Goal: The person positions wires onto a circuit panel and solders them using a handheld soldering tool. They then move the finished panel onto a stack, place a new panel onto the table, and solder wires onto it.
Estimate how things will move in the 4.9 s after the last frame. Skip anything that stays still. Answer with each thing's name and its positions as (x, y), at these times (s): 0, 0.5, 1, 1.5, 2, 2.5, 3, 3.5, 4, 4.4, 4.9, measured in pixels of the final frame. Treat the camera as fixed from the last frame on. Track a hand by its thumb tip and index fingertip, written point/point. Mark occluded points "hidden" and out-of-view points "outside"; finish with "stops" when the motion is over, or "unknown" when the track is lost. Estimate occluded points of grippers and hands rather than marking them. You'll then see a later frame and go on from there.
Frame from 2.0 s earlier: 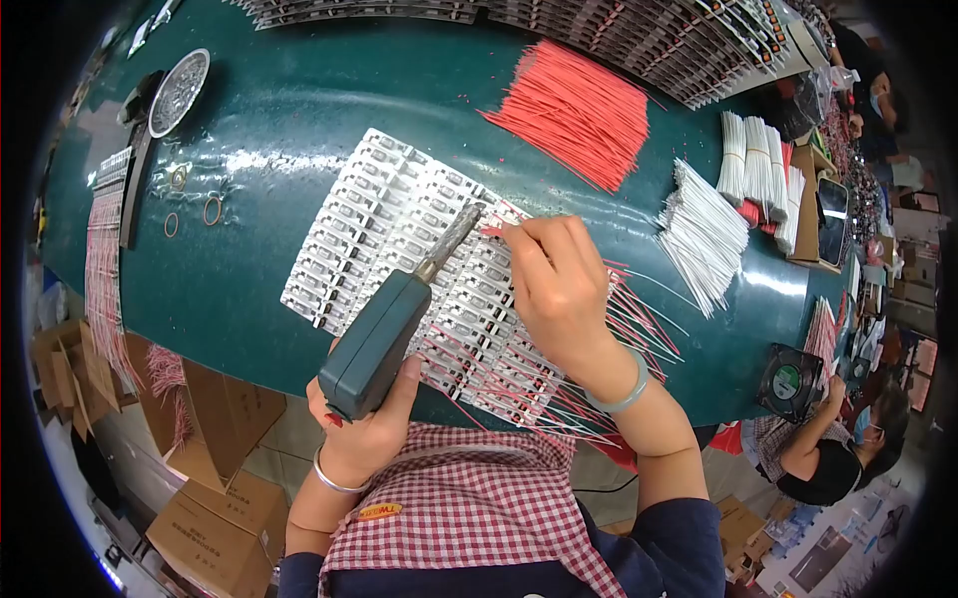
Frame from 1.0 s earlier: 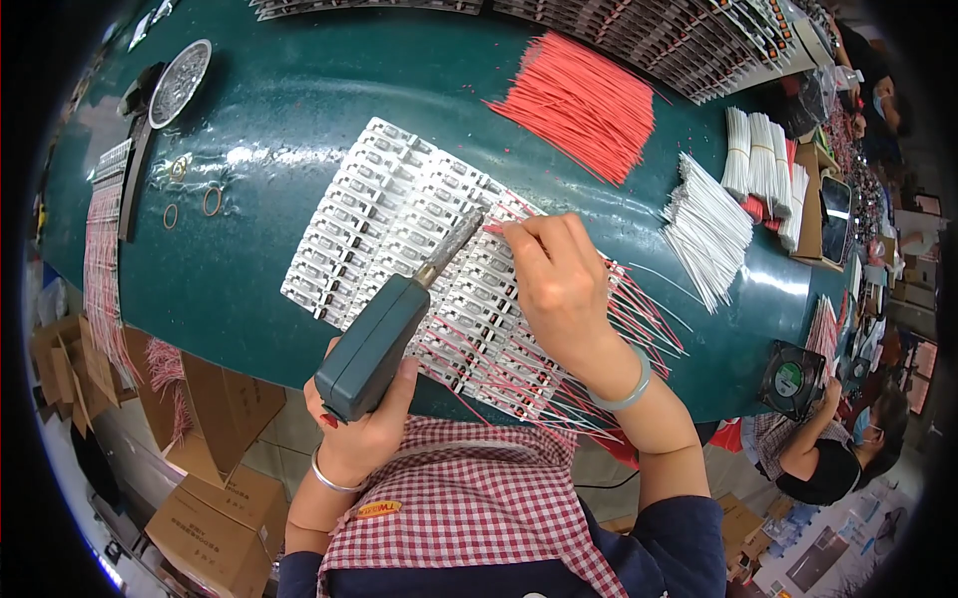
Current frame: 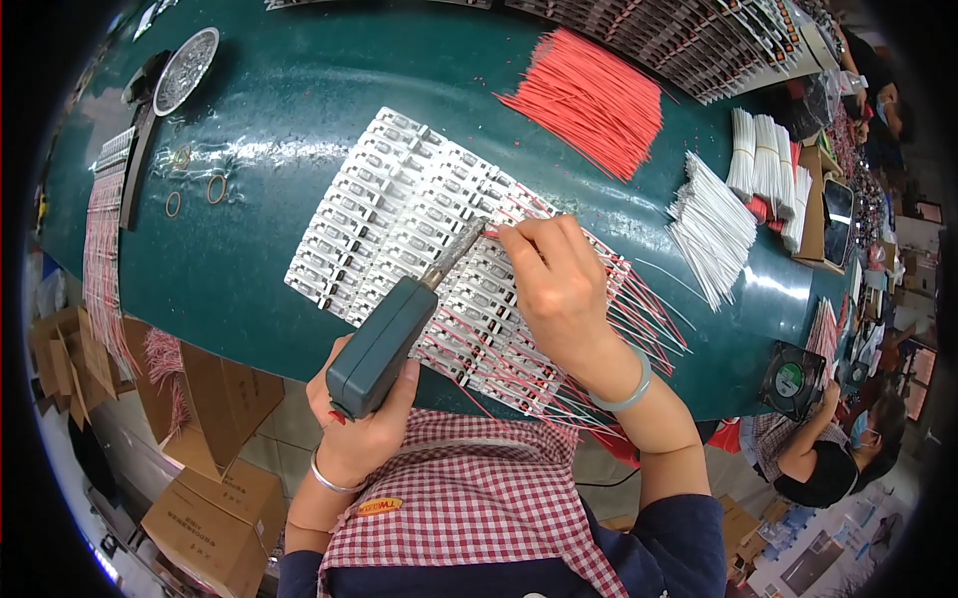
dark green soldering gun: (389, 335) (380, 340) (372, 347) (382, 348) (372, 356) (385, 349) (380, 353) (369, 362) (378, 363) (364, 371) (367, 376)
small bunch of red wires: (494, 233) (492, 231) (491, 241) (489, 244) (490, 244) (489, 244) (489, 243) (485, 255) (483, 256) (483, 255) (482, 267)
left hand: (408, 365)/(398, 342) (406, 369)/(394, 346) (400, 375)/(387, 355) (401, 377)/(391, 356) (398, 382)/(386, 362) (404, 378)/(391, 358) (402, 380)/(392, 361) (395, 391)/(383, 370) (398, 389)/(385, 369) (392, 396)/(380, 374) (390, 402)/(376, 381)
right hand: (517, 259)/(512, 230) (517, 255)/(509, 230) (516, 272)/(509, 243) (514, 271)/(507, 245) (512, 270)/(507, 247) (515, 270)/(509, 247) (518, 266)/(508, 247) (511, 275)/(502, 258) (511, 278)/(499, 262) (510, 278)/(498, 262) (506, 286)/(496, 274)

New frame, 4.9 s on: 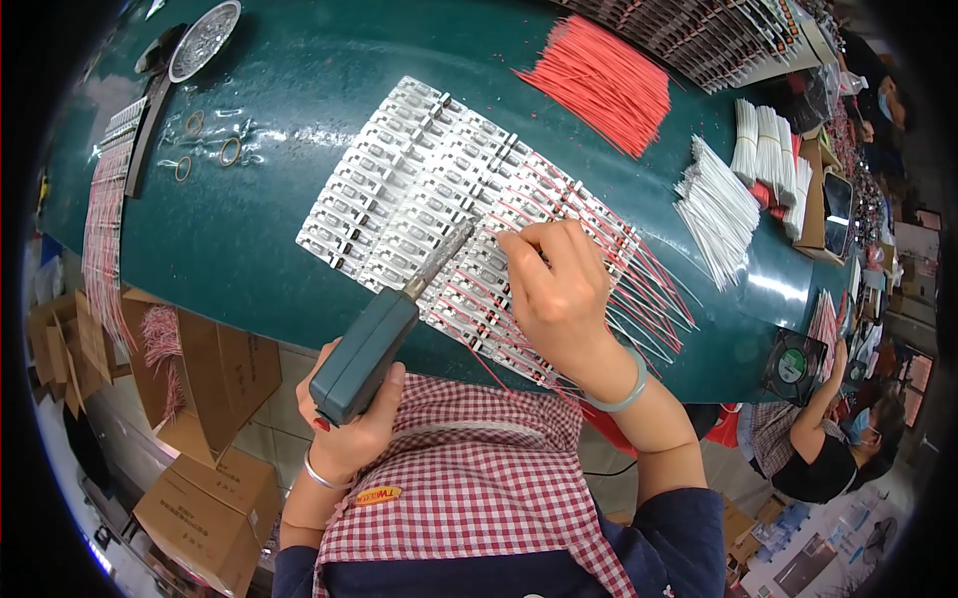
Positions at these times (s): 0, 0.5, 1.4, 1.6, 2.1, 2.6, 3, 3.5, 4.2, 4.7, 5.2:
dark green soldering gun: (373, 342) (379, 342) (352, 331) (326, 328) (320, 314) (311, 323) (342, 335) (346, 344) (376, 353) stops
small bunch of red wires: hidden hidden hidden hidden (577, 64) outside (584, 106) (488, 244) (481, 249) stops
left hand: (395, 371)/(382, 348) (399, 369)/(387, 348) (389, 363)/(370, 341) (355, 352)/(339, 328) (350, 344)/(329, 319) (343, 350)/(323, 326) (367, 360)/(346, 333) (377, 374)/(360, 350) (394, 379)/(384, 361) stops
right hand: (517, 254)/(509, 239) (514, 251)/(506, 239) (589, 88)/(592, 77) (576, 83)/(579, 84) (563, 88)/(565, 78) (605, 16)/(613, 15) (585, 154)/(578, 146) (510, 260)/(498, 250) (508, 269)/(499, 256) stops

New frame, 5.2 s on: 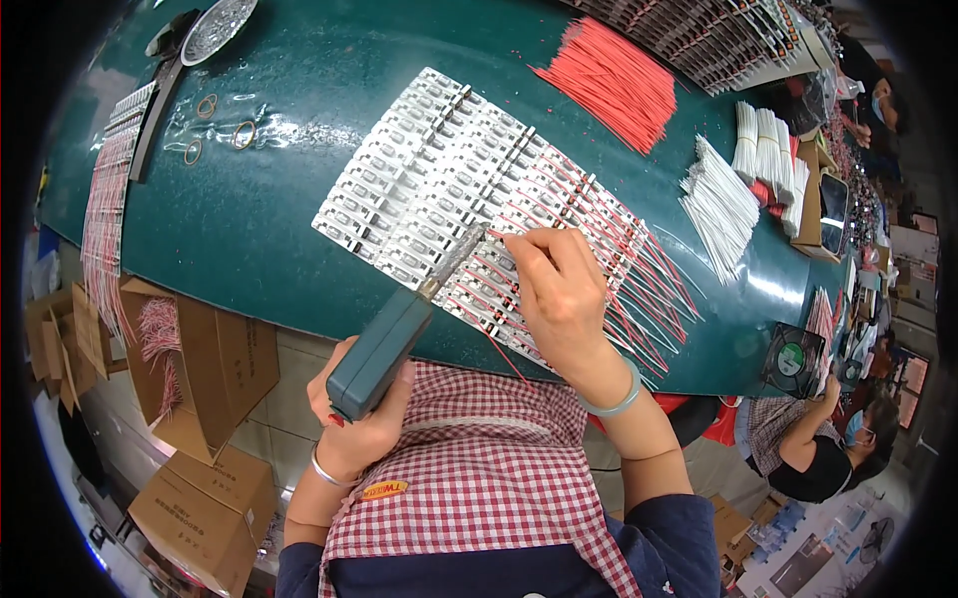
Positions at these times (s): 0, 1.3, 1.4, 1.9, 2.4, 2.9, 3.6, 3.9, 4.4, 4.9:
dark green soldering gun: (388, 342) (378, 352) (378, 352) (384, 353) (333, 346) (316, 341) (334, 301) (325, 305) (315, 303) (360, 266)
small bunch of white wires: hidden hidden hidden hidden hidden (709, 218) (744, 239) (760, 227) (651, 230) (596, 187)
left hand: (405, 368)/(396, 348) (402, 378)/(388, 357) (402, 379)/(389, 357) (403, 380)/(393, 359) (383, 382)/(358, 349) (362, 382)/(326, 331) (381, 351)/(352, 303) (375, 352)/(340, 299) (365, 350)/(338, 303) (405, 317)/(378, 262)
right hand: (524, 258)/(517, 240) (520, 266)/(516, 253) (519, 266)/(516, 253) (517, 267)/(511, 252) (528, 263)/(525, 252) (690, 235)/(704, 210) (719, 218)/(718, 208) (710, 222)/(705, 216) (667, 215)/(662, 213) (586, 192)/(573, 161)

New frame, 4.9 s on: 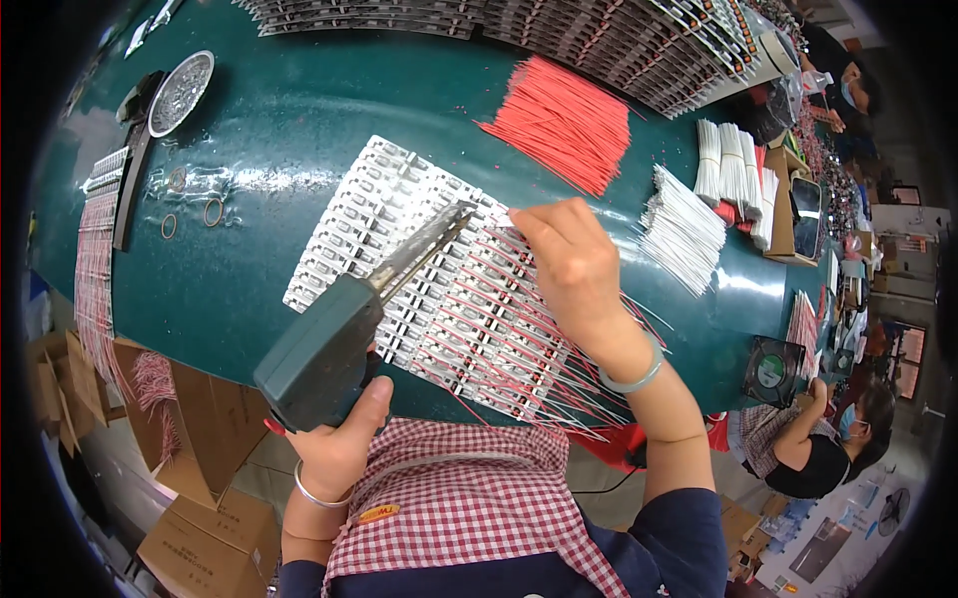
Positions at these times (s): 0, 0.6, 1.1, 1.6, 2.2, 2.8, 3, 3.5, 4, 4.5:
dark green soldering gun: (329, 342) (390, 320) (404, 319) (405, 324) (395, 330) (383, 337) (393, 337) (404, 341) (364, 357) (366, 359)
small bunch of white wires: (546, 239) (549, 239) (552, 238) (551, 239) (551, 240) (549, 253) (548, 255) (545, 255) (544, 255) (541, 266)
left hand: (375, 384)/(345, 337) (417, 357)/(406, 339) (418, 349)/(409, 330) (417, 349)/(411, 335) (416, 355)/(408, 334) (406, 364)/(395, 342) (411, 364)/(402, 344) (414, 366)/(408, 350) (400, 382)/(382, 356) (397, 384)/(382, 360)
right hand: (538, 245)/(521, 217) (522, 249)/(506, 223) (515, 253)/(509, 223) (515, 251)/(509, 224) (515, 251)/(509, 224) (514, 262)/(506, 232) (514, 262)/(505, 232) (513, 260)/(504, 233) (512, 259)/(505, 232) (511, 267)/(498, 247)

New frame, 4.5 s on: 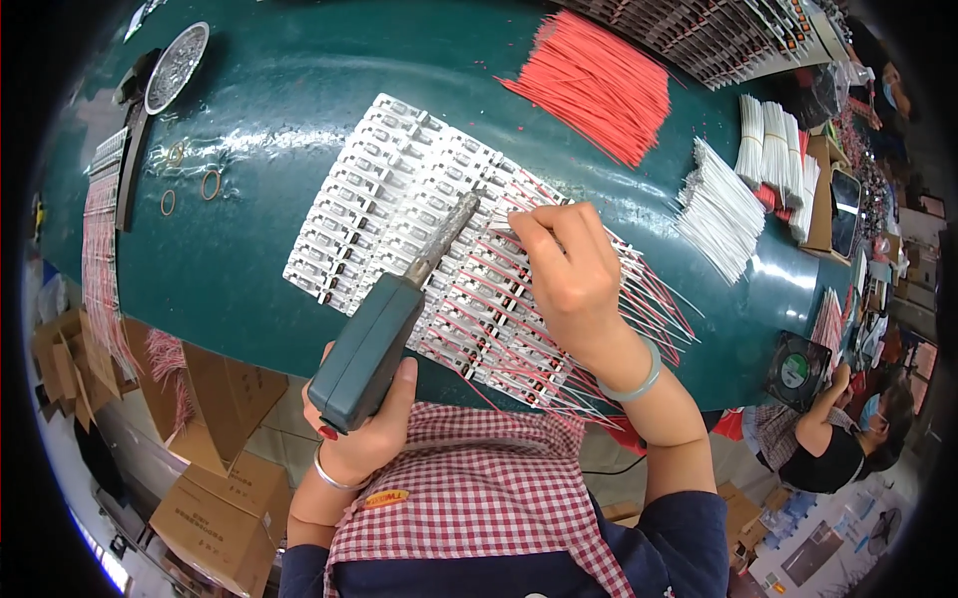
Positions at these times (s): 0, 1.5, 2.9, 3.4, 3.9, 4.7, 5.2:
dark green soldering gun: (374, 338) (390, 350) (383, 360) (377, 370) (368, 375) (384, 373) (361, 384)
small bunch of white wires: (569, 242) (561, 251) (554, 263) (552, 263) (550, 272) stops
left hand: (406, 365)/(390, 339) (407, 375)/(397, 352) (401, 385)/(390, 364) (397, 389)/(385, 373) (394, 396)/(379, 374) (398, 393)/(386, 380) (390, 402)/(376, 381)
right hand: (536, 240)/(522, 219) (522, 262)/(515, 233) (514, 276)/(505, 243) (519, 269)/(500, 242) (517, 275)/(500, 252) (514, 278)/(492, 256) (504, 283)/(497, 256)

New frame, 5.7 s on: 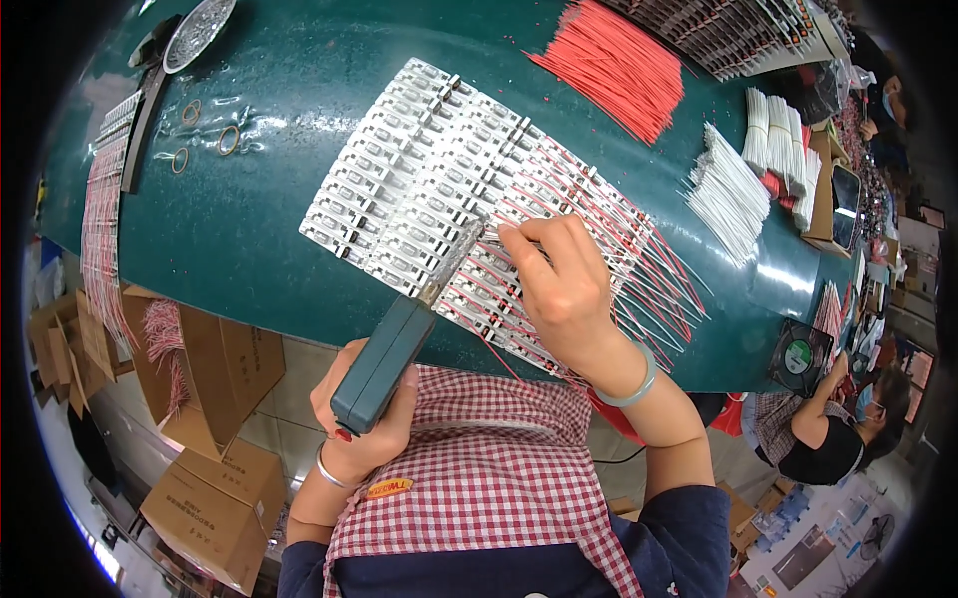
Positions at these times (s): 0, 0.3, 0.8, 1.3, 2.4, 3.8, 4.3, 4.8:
dark green soldering gun: (391, 351) (396, 352) (374, 364) (385, 365) (377, 373) (380, 382) stops
small bunch of white wires: (561, 251) (561, 249) (561, 251) (554, 264) (547, 275) (539, 287) stops
left hand: (407, 375)/(398, 353) (407, 370)/(398, 355) (399, 384)/(388, 360) (401, 383)/(391, 363) (396, 393)/(385, 370) (394, 398)/(386, 382) stops
right hand: (526, 254)/(509, 230) (528, 254)/(509, 227) (520, 262)/(514, 230) (518, 266)/(502, 244) (512, 278)/(495, 257) (505, 287)/(488, 268) stops

